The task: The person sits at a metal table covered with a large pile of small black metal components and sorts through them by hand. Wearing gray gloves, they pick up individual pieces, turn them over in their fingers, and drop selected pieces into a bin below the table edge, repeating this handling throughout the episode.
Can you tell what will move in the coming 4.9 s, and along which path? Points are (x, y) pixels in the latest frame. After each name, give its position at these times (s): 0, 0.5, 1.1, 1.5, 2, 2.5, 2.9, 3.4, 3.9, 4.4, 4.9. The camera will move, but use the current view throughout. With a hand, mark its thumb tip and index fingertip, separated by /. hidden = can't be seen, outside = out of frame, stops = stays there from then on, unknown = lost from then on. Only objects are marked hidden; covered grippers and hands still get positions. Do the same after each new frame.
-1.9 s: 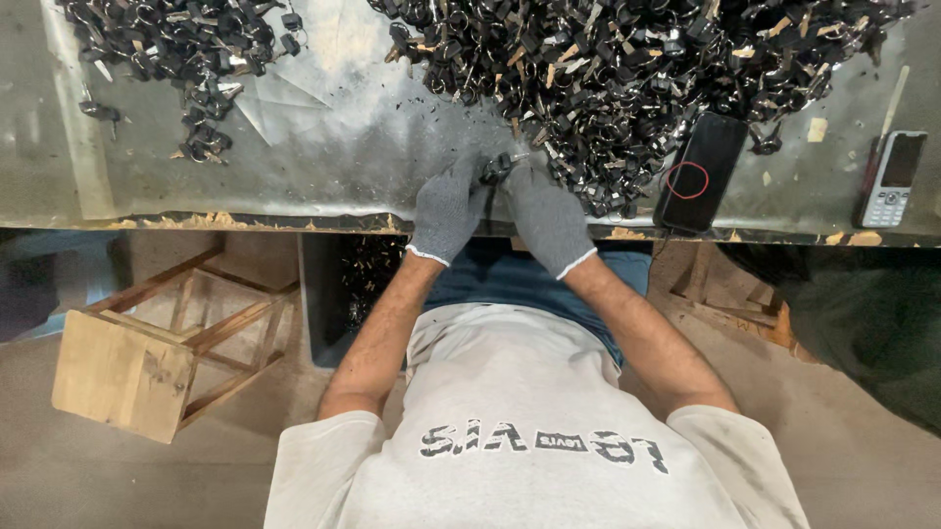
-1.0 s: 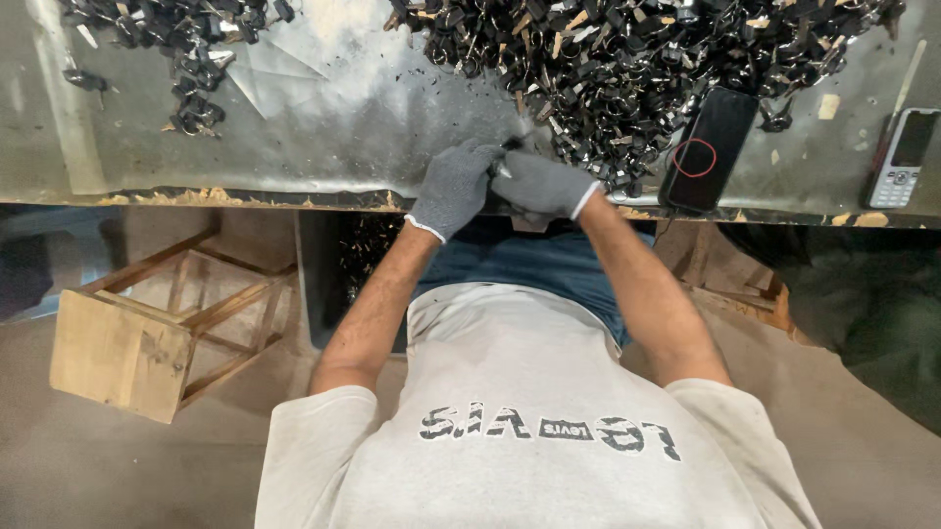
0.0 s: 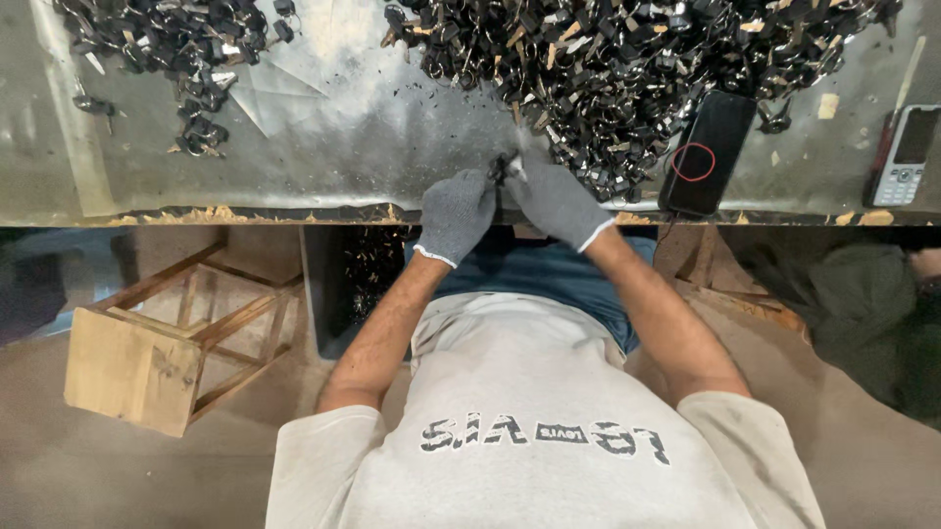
black-headed keys on a ring: (498, 168) (500, 158) (499, 147) (501, 153) (501, 156) (494, 144) (504, 168) (501, 169) hidden hidden hidden
left hand: (491, 184)/(483, 184) (480, 179)/(483, 170) (499, 171)/(480, 149) (493, 173)/(491, 159) (496, 173)/(496, 160) (485, 173)/(496, 146) (492, 180)/(484, 179) (493, 185)/(482, 188) (505, 88)/(509, 68) (504, 170)/(490, 141) (492, 171)/(493, 161)
right hand: (510, 183)/(517, 155) (507, 196)/(511, 155) (512, 187)/(523, 158) (515, 185)/(522, 145) (511, 172)/(521, 125) (500, 180)/(506, 158) (515, 201)/(521, 167) (517, 183)/(523, 155) (506, 187)/(518, 142) (518, 192)/(525, 147) (513, 183)/(520, 162)

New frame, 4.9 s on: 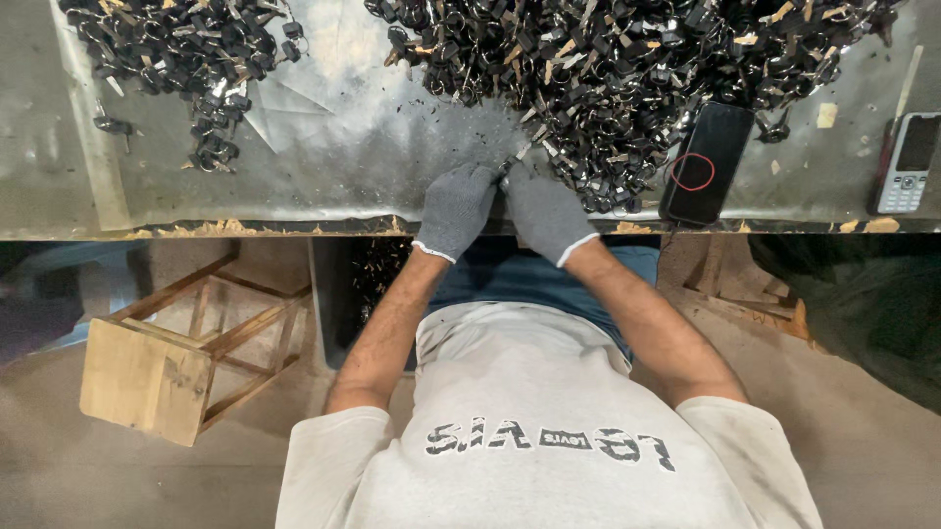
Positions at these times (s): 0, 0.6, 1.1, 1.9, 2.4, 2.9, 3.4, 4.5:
black-headed keys on a ring: hidden hidden hidden (499, 145) (505, 163) (506, 165) (507, 164) (508, 173)
left hand: (494, 183)/(495, 174) (487, 189)/(498, 159) (488, 194)/(483, 185) (526, 168)/(517, 157) (494, 189)/(497, 175) (494, 183)/(502, 169) (494, 189)/(499, 172) (489, 198)/(487, 186)
right hand: (515, 194)/(522, 174) (513, 198)/(521, 185) (519, 204)/(524, 192) (521, 214)/(521, 173) (515, 195)/(526, 140) (519, 192)/(528, 180) (517, 190)/(526, 153) (518, 217)/(524, 190)

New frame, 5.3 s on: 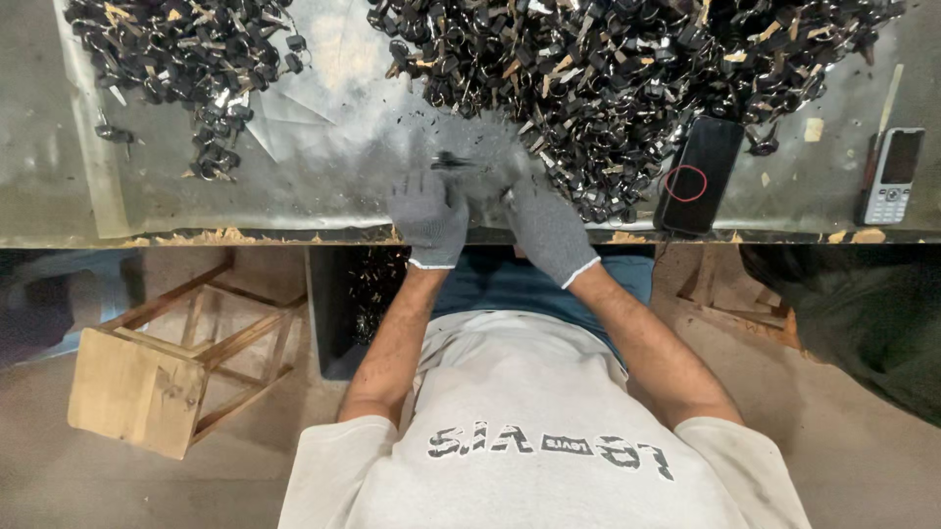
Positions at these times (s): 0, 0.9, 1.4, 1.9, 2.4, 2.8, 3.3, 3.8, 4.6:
black-headed keys on a ring: (448, 162) (324, 119) stops
small metal trimming blade: hidden hidden (512, 202) (515, 198) (519, 194) hidden hidden hidden (515, 183)
left hand: (461, 176)/(454, 172) (478, 181)/(489, 152) (493, 203)/(486, 171) (491, 198)/(495, 189) (490, 199)/(483, 163) (487, 197)/(493, 185) (488, 191)/(493, 174) (490, 198)/(494, 188) (487, 201)/(479, 169)

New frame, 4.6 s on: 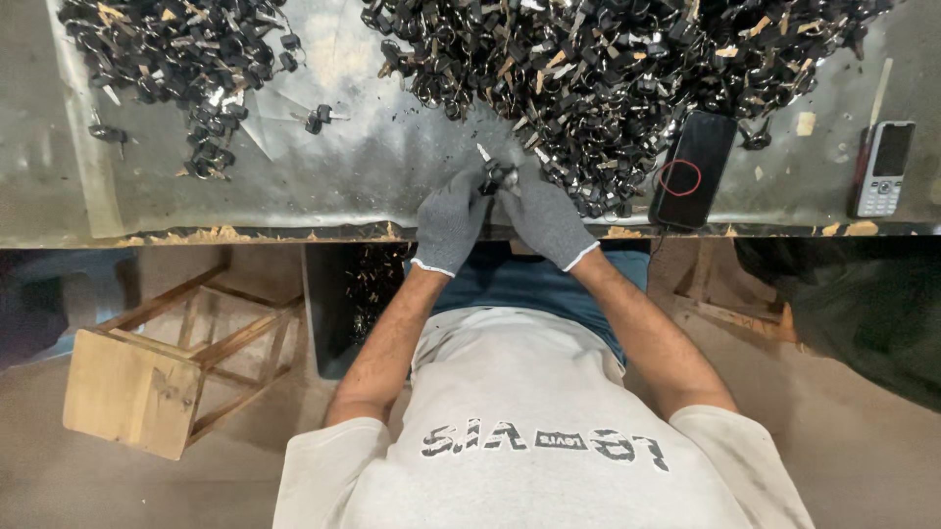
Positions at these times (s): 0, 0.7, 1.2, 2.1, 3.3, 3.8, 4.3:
black-headed keys on a ring: (493, 173) (496, 186) (496, 179) (497, 169) (497, 187) (498, 188) (344, 142)
left hand: (482, 198)/(474, 167) (488, 202)/(478, 202) (492, 208)/(479, 205) (483, 193)/(489, 179) (482, 204)/(476, 198) (487, 210)/(480, 210) (463, 130)/(432, 117)
right hand: (503, 195)/(519, 167) (507, 200)/(515, 173) (508, 204)/(523, 164) (504, 194)/(513, 185) (511, 210)/(517, 180) (506, 215)/(503, 186) (498, 204)/(507, 170)

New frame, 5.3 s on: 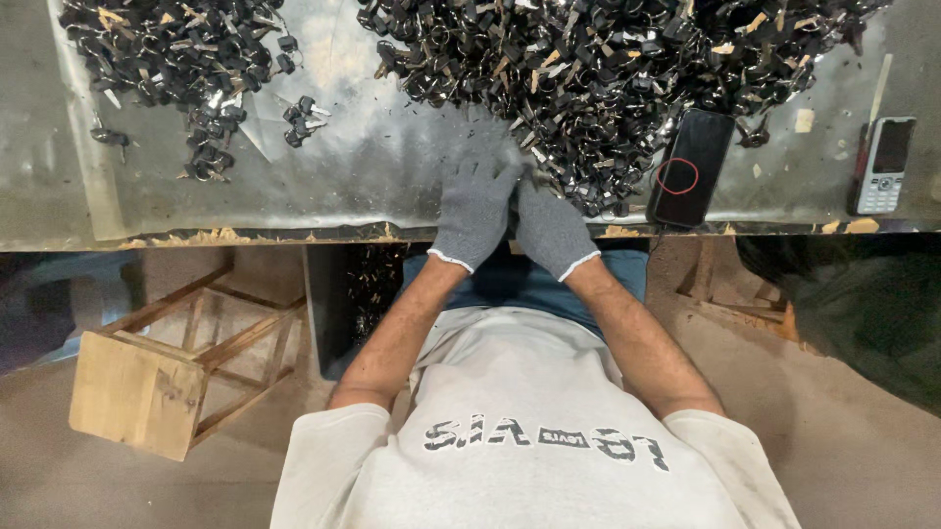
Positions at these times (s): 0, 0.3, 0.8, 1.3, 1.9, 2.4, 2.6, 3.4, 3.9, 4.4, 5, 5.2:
left hand: (502, 184)/(517, 162) (489, 191)/(471, 161) (479, 196)/(480, 184) (476, 195)/(473, 160) (482, 204)/(475, 201) (483, 206)/(478, 204) (483, 203)/(479, 203) (490, 208)/(483, 204) (480, 173)/(489, 149) (476, 194)/(482, 173) (481, 183)/(482, 166) (480, 188)/(471, 162)
right hand: (514, 205)/(519, 170) (504, 208)/(521, 167) (508, 206)/(516, 180) (502, 202)/(512, 188) (512, 220)/(512, 186) (511, 209)/(522, 167) (513, 203)/(515, 173) (503, 209)/(505, 169) (516, 207)/(524, 182) (496, 194)/(507, 166) (500, 196)/(500, 172) (506, 204)/(512, 183)

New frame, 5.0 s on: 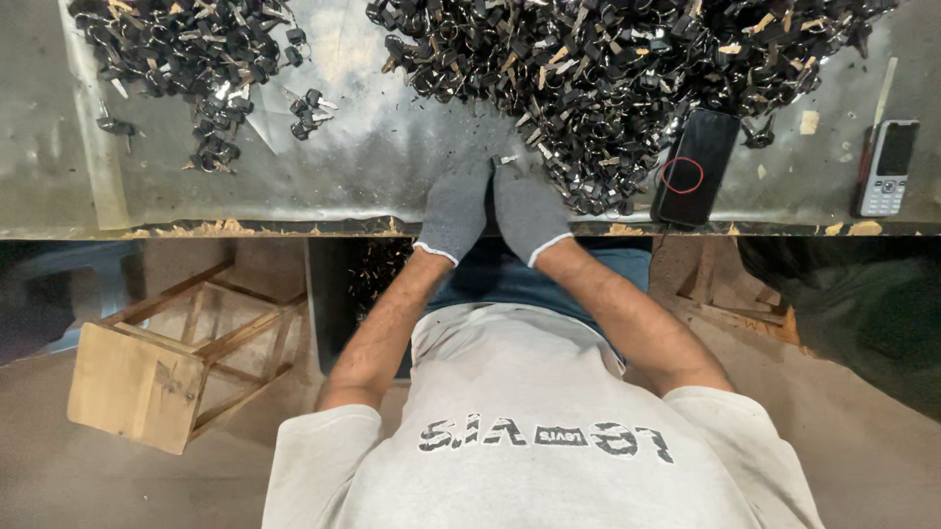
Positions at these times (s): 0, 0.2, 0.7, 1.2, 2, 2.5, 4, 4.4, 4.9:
black-headed keys on a ring: (497, 163) (496, 170) (495, 178) (494, 174) (494, 195) (499, 185) hidden hidden hidden
left hand: (486, 181)/(487, 163) (484, 185)/(477, 160) (482, 195)/(485, 184) (483, 199)/(494, 176) (491, 209)/(481, 208) (489, 198)/(476, 200) (494, 440)/(533, 433) (473, 460)/(515, 452) (440, 464)/(473, 454)
right hand: (505, 194)/(505, 170) (510, 202)/(517, 182) (510, 198)/(514, 170) (501, 204)/(509, 182) (504, 217)/(512, 207) (508, 206)/(527, 165) (509, 204)/(530, 156) stops

